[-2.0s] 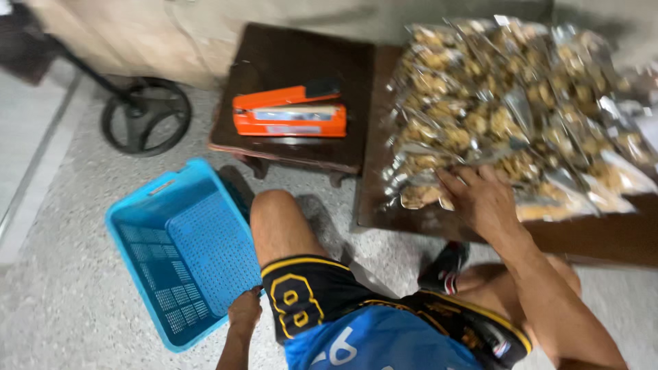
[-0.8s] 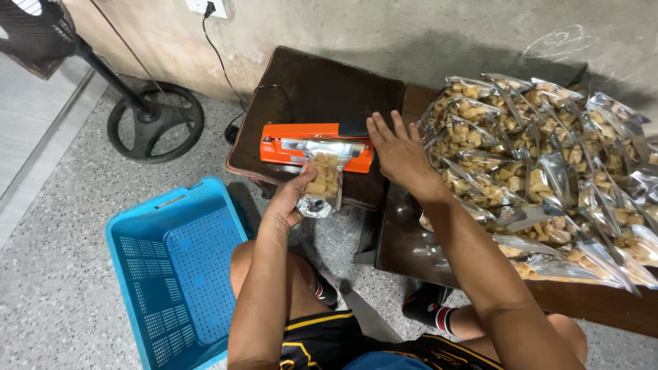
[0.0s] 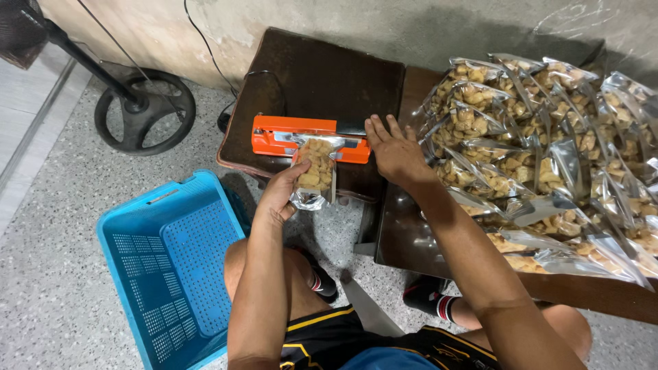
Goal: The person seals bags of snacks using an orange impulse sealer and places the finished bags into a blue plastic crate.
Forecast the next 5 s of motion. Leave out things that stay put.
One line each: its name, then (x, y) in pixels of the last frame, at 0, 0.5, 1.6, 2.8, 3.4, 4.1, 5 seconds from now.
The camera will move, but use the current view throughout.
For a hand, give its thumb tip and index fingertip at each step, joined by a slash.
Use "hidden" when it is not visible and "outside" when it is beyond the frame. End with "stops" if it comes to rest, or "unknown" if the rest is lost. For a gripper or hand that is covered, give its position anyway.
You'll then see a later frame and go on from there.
clear foil snack bag: (315, 171) (315, 167) (317, 171) (391, 248) (306, 293) (206, 221) (226, 203)
left hand: (306, 161)/(318, 161) (307, 161)/(318, 161) (310, 165)/(320, 164) (380, 253)/(389, 238) (305, 299)/(297, 247) (210, 226)/(199, 223) (204, 192)/(205, 204)
right hand: (387, 150)/(370, 119) (385, 148)/(369, 122) (385, 149)/(371, 124) (411, 196)/(401, 174) (332, 261)/(313, 254) (206, 224)/(200, 216) (336, 183)/(337, 158)

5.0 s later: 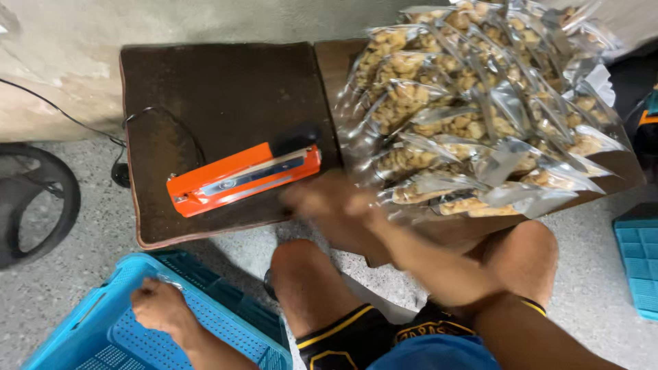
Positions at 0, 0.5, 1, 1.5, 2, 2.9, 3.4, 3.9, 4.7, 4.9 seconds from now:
orange impulse sealer: (245, 177) (245, 177) (245, 177) (256, 173) (252, 173) (249, 170) (249, 168) (252, 169) (246, 162) (246, 162)
clear foil snack bag: hidden (409, 156) (337, 195) (296, 202) (286, 206) (285, 206) (285, 202) (301, 219) (229, 362) (212, 360)
left hand: (139, 280)/(147, 292) (396, 184)/(376, 169) (353, 183)/(342, 173) (296, 181)/(298, 179) (280, 185)/(282, 185) (281, 185)/(274, 184) (280, 184)/(270, 185) (302, 206)/(292, 201) outside/(179, 364) outside
right hand: (305, 223)/(294, 195) (440, 140)/(428, 132) (333, 147)/(332, 143) (335, 135)/(316, 96) (323, 153)/(306, 123) (323, 152)/(306, 123) (321, 150)/(306, 120) (331, 145)/(309, 108) (228, 351)/(214, 356) (203, 367)/(190, 364)

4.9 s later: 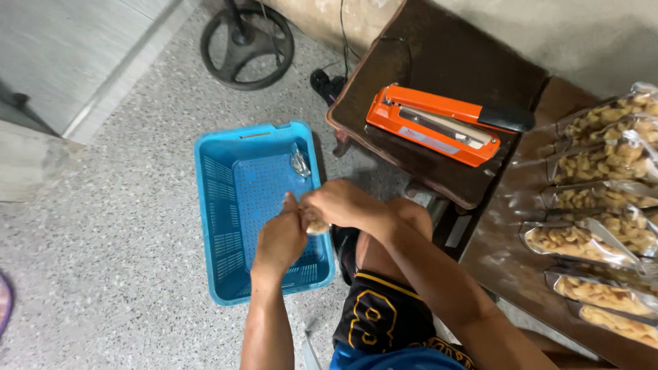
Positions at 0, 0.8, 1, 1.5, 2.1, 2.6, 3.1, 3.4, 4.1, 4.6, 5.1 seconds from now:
orange impulse sealer: (437, 124) (437, 124) (437, 124) (437, 124) (437, 124) (437, 124) (451, 123) (441, 121) (430, 124) stops
clear foil snack bag: (315, 219) (297, 179) (302, 173) (297, 169) (306, 168) stops
clear foil snack bag: hidden hidden hidden hidden hidden (551, 232) (482, 173) (464, 163) stops
left hand: (303, 216)/(286, 196) (306, 182)/(286, 185) (308, 177)/(293, 179) (294, 174)/(288, 176) (502, 206)/(498, 194) (543, 235)/(541, 197) (483, 150)/(486, 159) (464, 140)/(468, 149) (459, 141)/(454, 151) (461, 139)/(458, 145) (460, 142)/(458, 147)
right hand: (311, 216)/(305, 208) (306, 204)/(302, 181) (305, 204)/(297, 184) (304, 203)/(296, 181) (525, 221)/(528, 210) (574, 202)/(566, 195) (544, 132)/(580, 96) (524, 133)/(540, 96) (505, 144)/(520, 109) (502, 144)/(519, 109) (509, 140)/(523, 106)

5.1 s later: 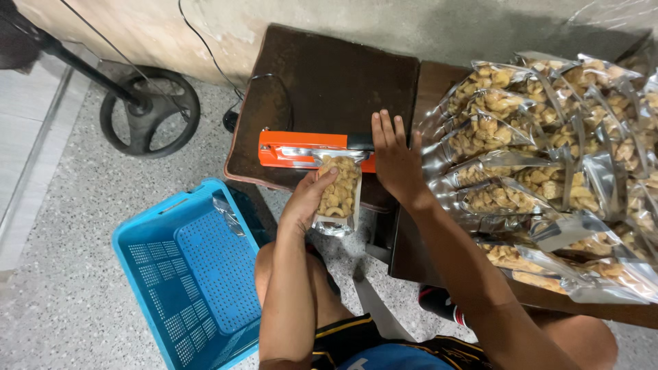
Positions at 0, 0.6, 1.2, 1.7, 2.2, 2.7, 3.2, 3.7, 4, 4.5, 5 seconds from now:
clear foil snack bag: (338, 191) (342, 213) (300, 243) (228, 255) (247, 233) (239, 241) stops
clear foil snack bag: hidden hidden hidden hidden hidden hidden (497, 195) (475, 227) (386, 212) (341, 192) (340, 192)
left hand: (333, 169)/(340, 169) (339, 202)/(349, 200) (284, 280)/(259, 234) (231, 260)/(208, 253) (257, 240)/(247, 245) (229, 243)/(226, 243) (355, 210)/(356, 211) (459, 230)/(447, 180) (387, 195)/(380, 183) (333, 169)/(343, 166) (331, 169)/(339, 174)
right hand: (382, 147)/(377, 115) (388, 155)/(380, 109) (299, 242)/(291, 232) (212, 265)/(203, 259) (237, 254)/(231, 244) (238, 259)/(231, 249) (479, 192)/(488, 181) (481, 200)/(473, 191) (414, 161)/(414, 112) (389, 160)/(382, 126) (390, 167)/(381, 129)

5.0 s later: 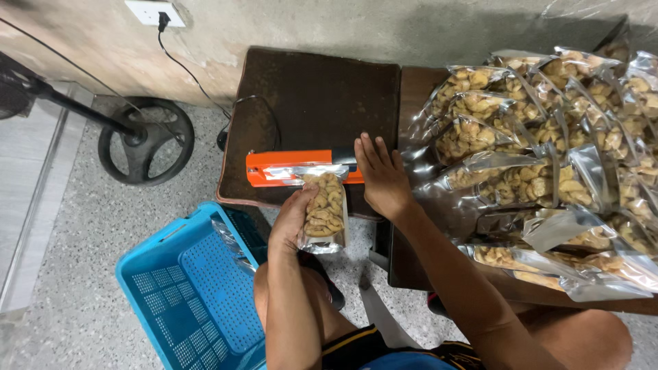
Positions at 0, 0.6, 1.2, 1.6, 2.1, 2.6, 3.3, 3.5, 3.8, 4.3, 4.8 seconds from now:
clear foil snack bag: (324, 208) (326, 205) (328, 204) (326, 238) (266, 273) (260, 280) (258, 272) stops
clear foil snack bag: hidden hidden hidden hidden hidden hidden hidden hidden hidden (462, 191) (355, 213)
left hand: (314, 186)/(324, 188) (315, 186)/(323, 186) (318, 196)/(332, 194) (312, 251)/(323, 235) (225, 316)/(218, 290) (247, 292)/(233, 296) (258, 276)/(255, 278) (241, 270)/(240, 271) (321, 233)/(322, 238) (447, 206)/(425, 168) (356, 195)/(357, 193)
right hand: (374, 176)/(360, 141) (369, 171)/(358, 138) (374, 172)/(356, 135) (337, 212)/(328, 179) (227, 300)/(226, 292) (235, 294)/(227, 286) (244, 288)/(240, 280) (240, 289)/(214, 276) (369, 218)/(356, 202) (487, 178)/(473, 169) (380, 164)/(366, 124)

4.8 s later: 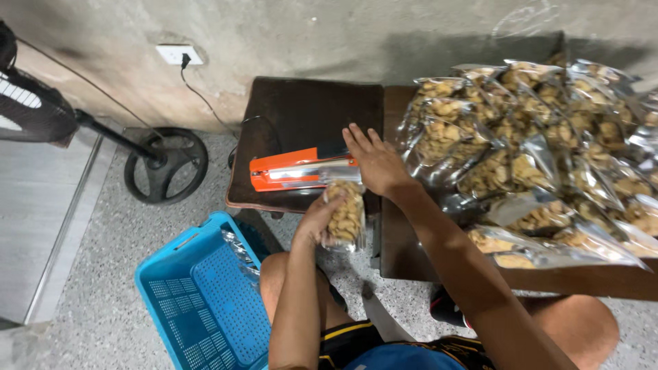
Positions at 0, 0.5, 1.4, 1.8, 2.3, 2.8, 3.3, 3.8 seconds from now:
clear foil snack bag: (344, 211) (320, 203) (322, 204) (322, 210) (282, 263) (231, 291) (261, 293) hidden
left hand: (344, 193)/(346, 194) (315, 178)/(328, 184) (315, 179)/(327, 185) (317, 188)/(329, 193) (278, 265)/(274, 230) (230, 294)/(215, 302) (266, 283)/(259, 296) (257, 240)/(255, 242)
right hand: (362, 164)/(348, 130) (366, 169)/(350, 144) (368, 177)/(350, 144) (366, 170)/(345, 135) (296, 223)/(289, 220) (235, 294)/(214, 286) (259, 310)/(248, 308) (279, 246)/(273, 237)

